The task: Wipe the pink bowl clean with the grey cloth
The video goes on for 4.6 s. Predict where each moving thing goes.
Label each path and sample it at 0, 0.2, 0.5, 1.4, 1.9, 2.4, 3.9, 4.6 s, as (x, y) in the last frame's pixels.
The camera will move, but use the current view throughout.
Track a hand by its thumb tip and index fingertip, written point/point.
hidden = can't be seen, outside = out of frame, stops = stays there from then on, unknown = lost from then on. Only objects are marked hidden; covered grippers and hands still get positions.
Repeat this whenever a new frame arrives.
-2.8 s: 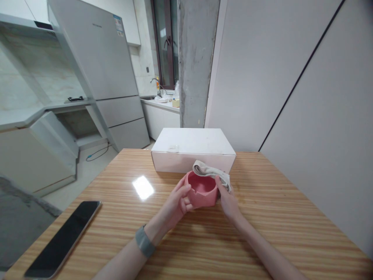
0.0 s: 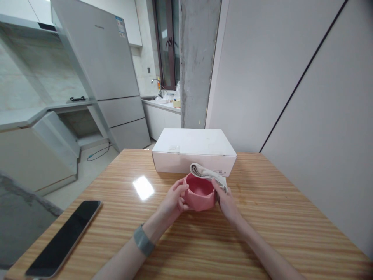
pink bowl: (200, 192) (203, 193) (205, 201) (203, 196) (201, 191) (202, 192) (192, 185) (197, 185)
grey cloth: (211, 175) (214, 175) (210, 178) (211, 176) (215, 175) hidden (214, 186) (215, 189)
left hand: (191, 185)/(191, 180) (194, 188)/(189, 180) (197, 192)/(200, 190) (194, 189)/(191, 180) (189, 183)/(190, 180) (193, 188)/(191, 182) (180, 178)/(191, 177) (182, 180)/(193, 178)

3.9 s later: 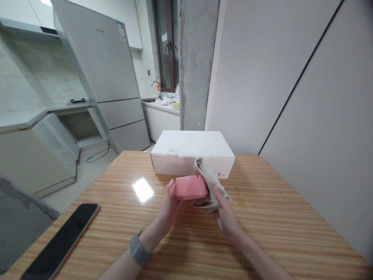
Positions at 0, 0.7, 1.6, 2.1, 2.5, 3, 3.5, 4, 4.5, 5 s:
pink bowl: (190, 187) (195, 188) (198, 185) (192, 186) (197, 185) (194, 186) (194, 185) (194, 188) stops
left hand: (177, 180)/(189, 179) (180, 183)/(191, 180) (185, 185)/(192, 177) (182, 182)/(186, 177) (184, 183)/(190, 177) (186, 186)/(189, 177) (180, 182)/(182, 173) (185, 186)/(192, 180) (181, 183)/(188, 178) (182, 184)/(193, 181)

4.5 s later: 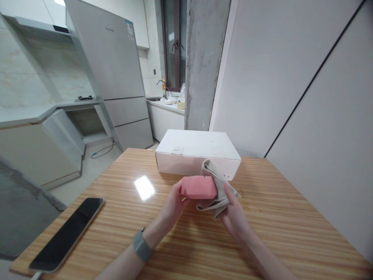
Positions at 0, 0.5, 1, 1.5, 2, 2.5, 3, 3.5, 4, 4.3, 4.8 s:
left hand: (186, 182)/(193, 178) (187, 184)/(198, 181) (186, 182)/(189, 175) (190, 187)/(195, 179) (192, 188)/(184, 174) (194, 189)/(197, 179) (195, 193)/(188, 177) (187, 181)/(189, 175) (194, 191)/(193, 178) (193, 188)/(185, 175) (192, 186)/(188, 174)

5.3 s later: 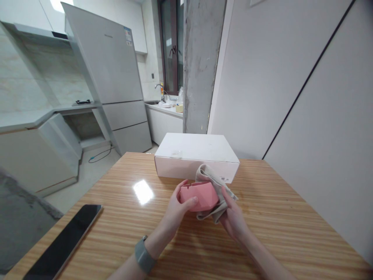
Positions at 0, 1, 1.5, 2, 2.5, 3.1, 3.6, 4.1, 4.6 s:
pink bowl: (199, 197) (201, 207) (197, 202) (194, 195) (196, 196) (198, 193) (195, 191) (199, 194) (195, 192)
grey cloth: (219, 194) (224, 187) (218, 191) (215, 195) (216, 195) stops
left hand: (196, 197)/(188, 180) (187, 194)/(207, 199) (184, 183)/(204, 192) (182, 184)/(201, 190) (185, 184)/(199, 187) (186, 185)/(192, 180) (194, 193)/(186, 177) (189, 187)/(189, 179) (196, 195)/(186, 180)
right hand: (221, 185)/(209, 182) (232, 183)/(224, 180) (219, 191)/(209, 187) (216, 190)/(204, 186) (216, 186)/(206, 182) (221, 184)/(207, 184) stops

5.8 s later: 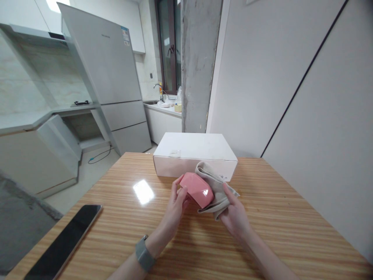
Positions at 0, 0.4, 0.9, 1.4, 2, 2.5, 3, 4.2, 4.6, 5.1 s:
pink bowl: (196, 190) (199, 193) (195, 191) (199, 193) (196, 190) (198, 194) (197, 191) (194, 196) (193, 197) (198, 196)
grey cloth: (218, 191) (219, 191) (216, 193) (218, 192) (216, 192) (216, 193) (217, 192) (215, 194) (213, 186) (215, 191)
left hand: (187, 186)/(184, 177) (196, 195)/(188, 181) (195, 193)/(186, 181) (196, 193)/(191, 181) (186, 183)/(185, 179) (195, 194)/(188, 177) (188, 187)/(188, 181) (198, 201)/(185, 179) (178, 182)/(198, 187) (202, 208)/(192, 178)
right hand: (223, 181)/(211, 179) (219, 183)/(208, 179) (221, 183)/(209, 180) (217, 184)/(205, 181) (220, 182)/(209, 179) (216, 184)/(207, 182) (219, 183)/(209, 180) (217, 181)/(210, 179) (212, 190)/(206, 183) (212, 187)/(202, 182)

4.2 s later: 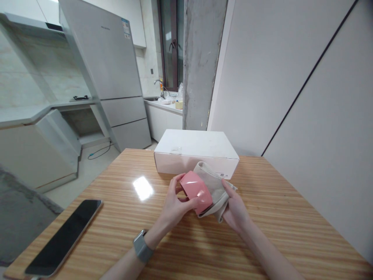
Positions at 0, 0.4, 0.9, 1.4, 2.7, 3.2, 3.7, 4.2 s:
grey cloth: (217, 191) (215, 184) (217, 188) (215, 187) (219, 187) (215, 189) (219, 191) (215, 194)
left hand: (200, 198)/(186, 176) (180, 179)/(200, 184) (203, 205)/(194, 176) (203, 200)/(192, 177) (192, 189)/(187, 173) (195, 192)/(190, 174) (205, 205)/(185, 171) (201, 200)/(182, 170)
right hand: (219, 179)/(212, 176) (214, 188)/(208, 181) (215, 185)/(204, 179) (214, 189)/(204, 183) (227, 176)/(219, 173) (216, 186)/(203, 181) (223, 177)/(211, 176) (212, 186)/(206, 179)

